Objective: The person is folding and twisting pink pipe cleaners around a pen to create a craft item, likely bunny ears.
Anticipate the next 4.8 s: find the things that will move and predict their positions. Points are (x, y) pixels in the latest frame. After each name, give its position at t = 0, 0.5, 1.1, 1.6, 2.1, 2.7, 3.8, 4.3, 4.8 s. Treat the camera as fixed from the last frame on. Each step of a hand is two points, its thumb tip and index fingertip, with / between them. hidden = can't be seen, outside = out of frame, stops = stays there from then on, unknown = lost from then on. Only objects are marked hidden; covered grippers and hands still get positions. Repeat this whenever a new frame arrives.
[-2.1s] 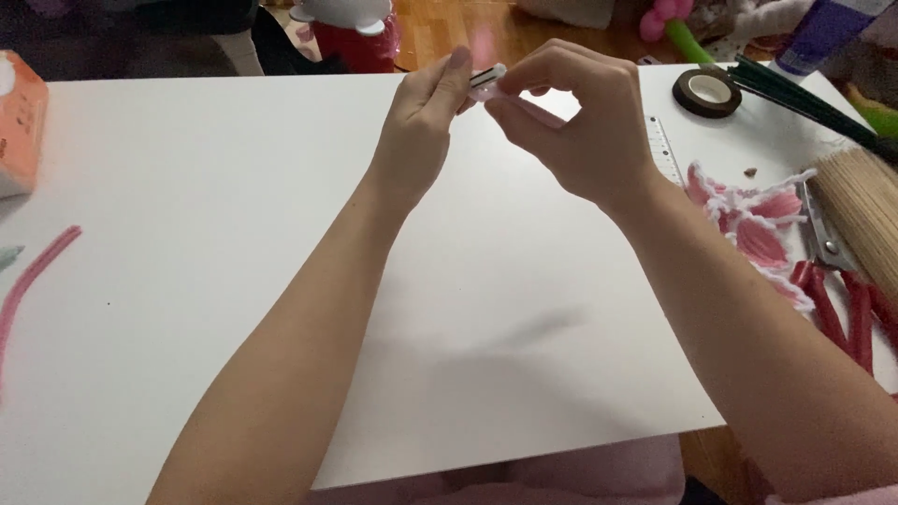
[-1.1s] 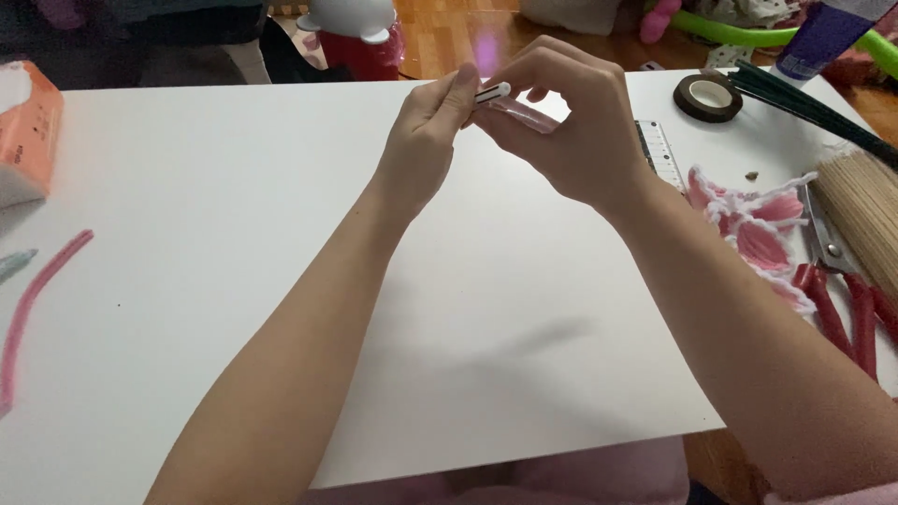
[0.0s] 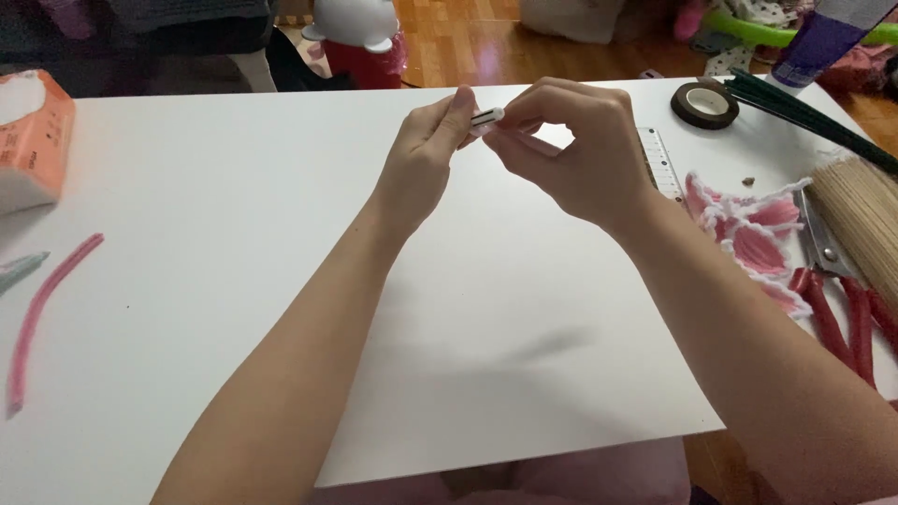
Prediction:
striped pencil: (481, 119) (473, 117) (467, 117) (307, 164) (276, 177) (261, 179) stops
light pink pipe cleaner: (487, 129) (481, 127) (474, 124) (479, 116) (445, 166) (460, 182) (483, 191) (455, 192) (460, 202)
left hand: (469, 88)/(457, 143) (462, 85)/(445, 139) (448, 79)/(446, 146) (352, 155)/(351, 171) (309, 177)/(318, 180) (469, 193)/(475, 195) (480, 191)/(479, 186) (449, 191)/(458, 212) (452, 198)/(455, 215)
right hand: (485, 133)/(498, 130) (488, 130)/(493, 133) (481, 132)/(486, 133) (485, 128)/(493, 133) (439, 172)/(465, 184) (473, 190)/(467, 189) (487, 201)/(487, 210) (468, 187)/(467, 198) (466, 201)/(461, 206)

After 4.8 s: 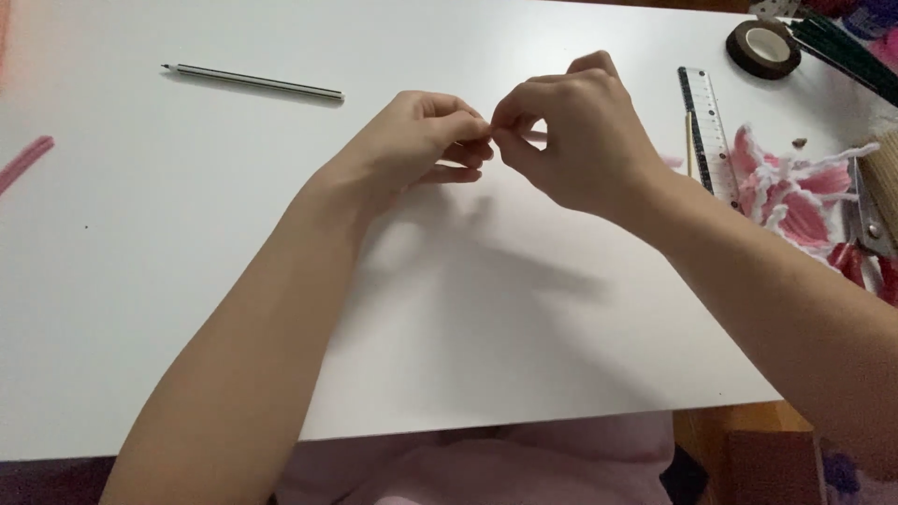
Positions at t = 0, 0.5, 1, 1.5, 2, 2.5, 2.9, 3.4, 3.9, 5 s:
light pink pipe cleaner: (494, 132) (537, 151) (494, 123) (477, 127) (486, 135) (536, 151) (516, 126) (485, 119) (474, 118) (347, 40)
left hand: (485, 125)/(487, 147) (505, 128)/(492, 141) (488, 101)/(494, 135) (471, 126)/(473, 148) (477, 132)/(482, 147) (493, 126)/(491, 136) (499, 86)/(501, 92) (489, 78)/(487, 99) (478, 97)/(475, 119) (339, 15)/(368, 44)
right hand: (500, 131)/(493, 137) (513, 136)/(523, 154) (510, 113)/(512, 132) (496, 112)/(510, 147) (514, 117)/(517, 144) (509, 131)/(511, 147) (498, 103)/(508, 105) (482, 129)/(486, 125) (514, 138)/(503, 142) (349, 70)/(352, 93)

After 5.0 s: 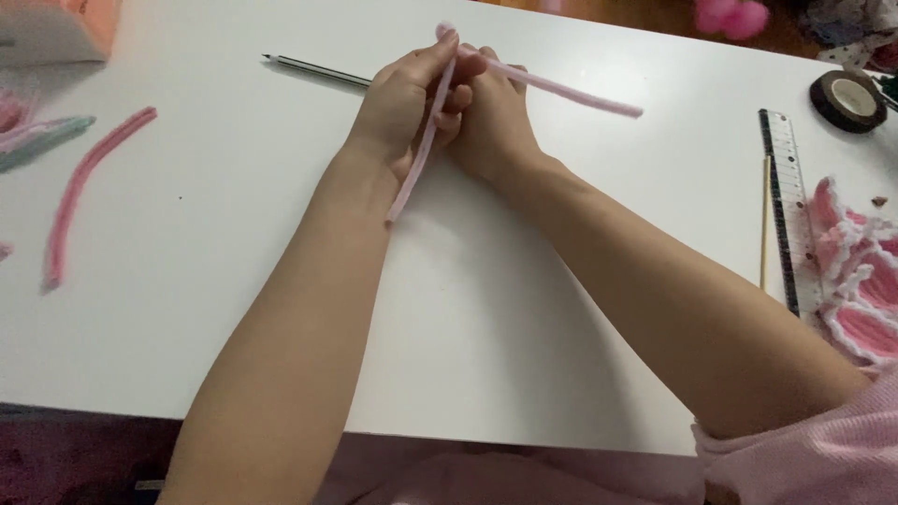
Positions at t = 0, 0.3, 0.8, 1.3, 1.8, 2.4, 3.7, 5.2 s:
striped pencil: (351, 79) (408, 78) (515, 98) (562, 57) (562, 74) (568, 77) (575, 90) (576, 146)
light pink pipe cleaner: (457, 52) (486, 80) (493, 85) (502, 82) (533, 92) (543, 96) (555, 109) (574, 128)
left hand: (455, 27)/(475, 58) (488, 73)/(500, 94) (499, 64)/(496, 103) (499, 74)/(504, 86) (529, 83)/(535, 99) (542, 84)/(538, 97) (550, 98)/(554, 113) (563, 130)/(571, 145)
right hand: (444, 79)/(444, 101) (490, 105)/(486, 101) (522, 101)/(524, 99) (569, 91)/(570, 82) (541, 109)/(565, 105) (547, 115)/(564, 111) (570, 110)/(572, 126) (553, 93)/(575, 151)

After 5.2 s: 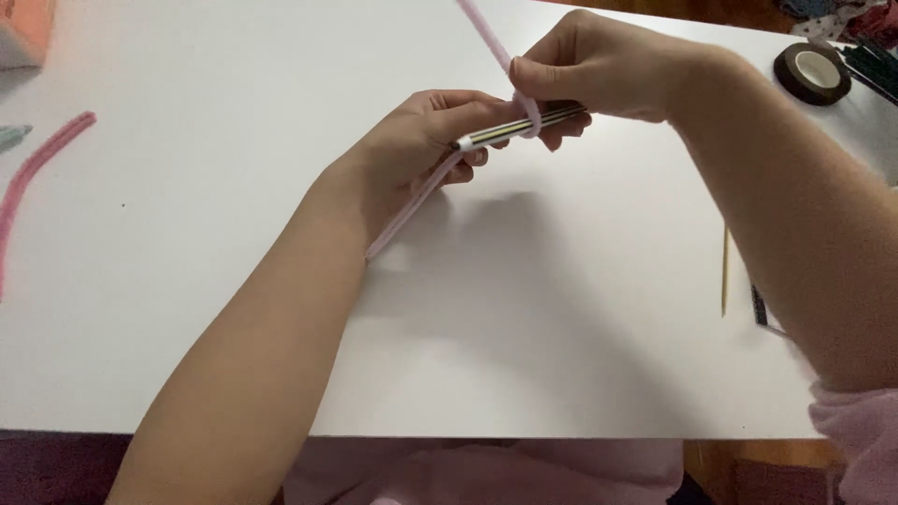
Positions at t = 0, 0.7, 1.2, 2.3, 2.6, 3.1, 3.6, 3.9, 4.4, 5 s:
striped pencil: (519, 126) (531, 129) (526, 75) (527, 47) (533, 44) (547, 87) (645, 134) (662, 132) stops
light pink pipe cleaner: (525, 108) (531, 122) (528, 88) (526, 74) (526, 74) (516, 68) (492, 69) (509, 83) (513, 90) (491, 92)
left hand: (508, 111)/(520, 127) (512, 103)/(510, 135) (519, 91)/(533, 99) (527, 68)/(518, 83) (528, 71)/(530, 81) (507, 65)/(525, 69) (489, 71)/(492, 66) (506, 86)/(516, 86) (521, 90)/(517, 105) (504, 89)/(495, 119)
right hand: (503, 73)/(531, 132) (505, 108)/(528, 138) (544, 53)/(562, 96) (539, 68)/(549, 62) (545, 73)/(550, 56) (566, 113)/(562, 102) (664, 148)/(653, 134) (551, 109)/(553, 92) (522, 92)/(525, 108) (504, 95)/(502, 110)

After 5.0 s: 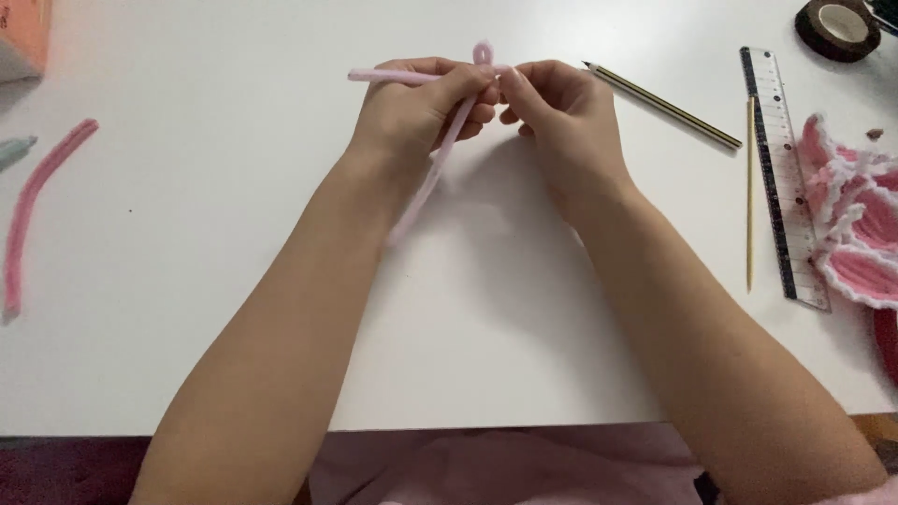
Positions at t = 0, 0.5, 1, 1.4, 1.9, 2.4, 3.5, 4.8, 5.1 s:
light pink pipe cleaner: (485, 72) (499, 81) (495, 80) (503, 83) (502, 83) (507, 62) (522, 68) (509, 82) (503, 83)
left hand: (498, 67)/(490, 100) (516, 76)/(501, 105) (517, 83)/(505, 98) (513, 80)/(509, 103) (508, 80)/(503, 102) (504, 61)/(508, 70) (529, 70)/(527, 83) (517, 73)/(506, 103) (508, 84)/(510, 96)
right hand: (499, 74)/(499, 90) (522, 69)/(515, 92) (533, 72)/(514, 65) (522, 79)/(514, 94) (527, 79)/(506, 95) (533, 57)/(526, 64) (539, 57)/(536, 67) (524, 85)/(521, 83) (524, 81)/(522, 81)

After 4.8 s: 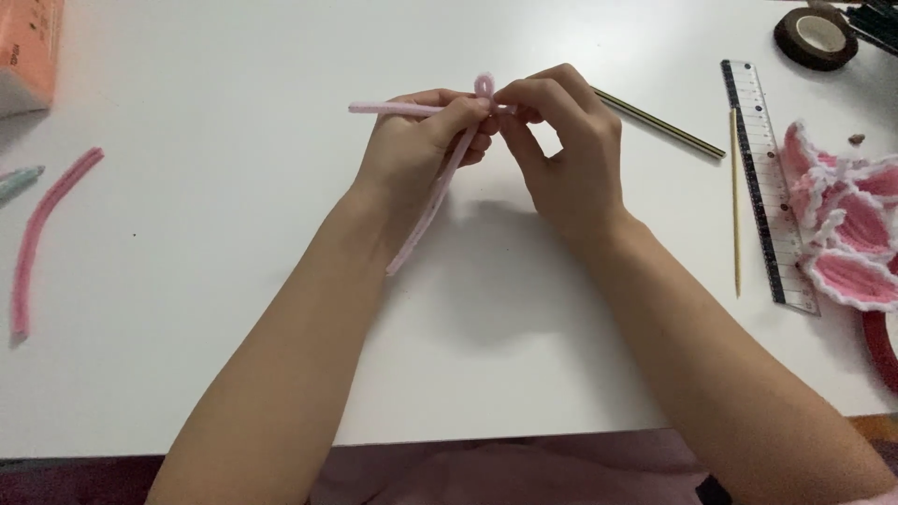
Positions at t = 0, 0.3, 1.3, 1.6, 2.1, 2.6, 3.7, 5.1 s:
light pink pipe cleaner: (487, 105) (482, 106) (490, 98) (489, 100) (481, 94) (481, 93) (469, 104) (469, 98)
left hand: (494, 97)/(485, 125) (486, 108)/(489, 119) (490, 99)/(497, 111) (502, 92)/(492, 117) (489, 95)/(488, 102) (484, 85)/(490, 106) (474, 92)/(484, 106) (470, 76)/(467, 87)
right hand: (503, 107)/(499, 106) (502, 104)/(500, 104) (507, 87)/(513, 101) (507, 84)/(508, 113) (514, 71)/(506, 100) (499, 91)/(505, 108) (481, 87)/(492, 93) (523, 82)/(509, 82)

